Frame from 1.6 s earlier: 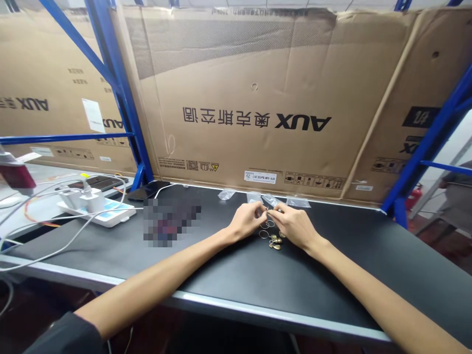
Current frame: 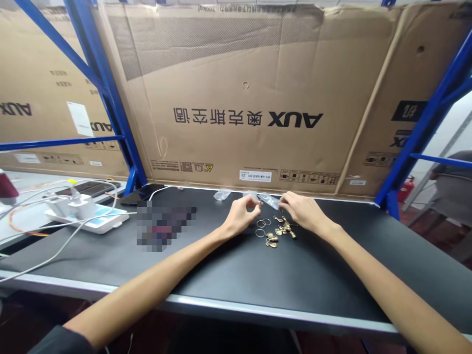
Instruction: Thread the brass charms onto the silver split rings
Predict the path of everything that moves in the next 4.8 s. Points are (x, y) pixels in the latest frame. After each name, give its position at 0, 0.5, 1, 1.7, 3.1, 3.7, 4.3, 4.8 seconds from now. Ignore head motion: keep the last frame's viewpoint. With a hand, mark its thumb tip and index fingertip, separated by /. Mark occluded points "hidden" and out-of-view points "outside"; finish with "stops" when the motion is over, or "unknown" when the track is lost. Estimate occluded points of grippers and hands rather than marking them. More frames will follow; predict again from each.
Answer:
left hand: (263, 206)/(262, 205) (268, 213)/(265, 215) (267, 211)/(264, 213) (266, 208)/(263, 210) (264, 207)/(269, 206) (261, 205)/(263, 206) (262, 205)/(259, 208) (263, 210)/(260, 208)
right hand: (281, 204)/(282, 206) (271, 206)/(272, 210) (272, 204)/(271, 206) (276, 218)/(276, 212) (272, 207)/(270, 207) stops

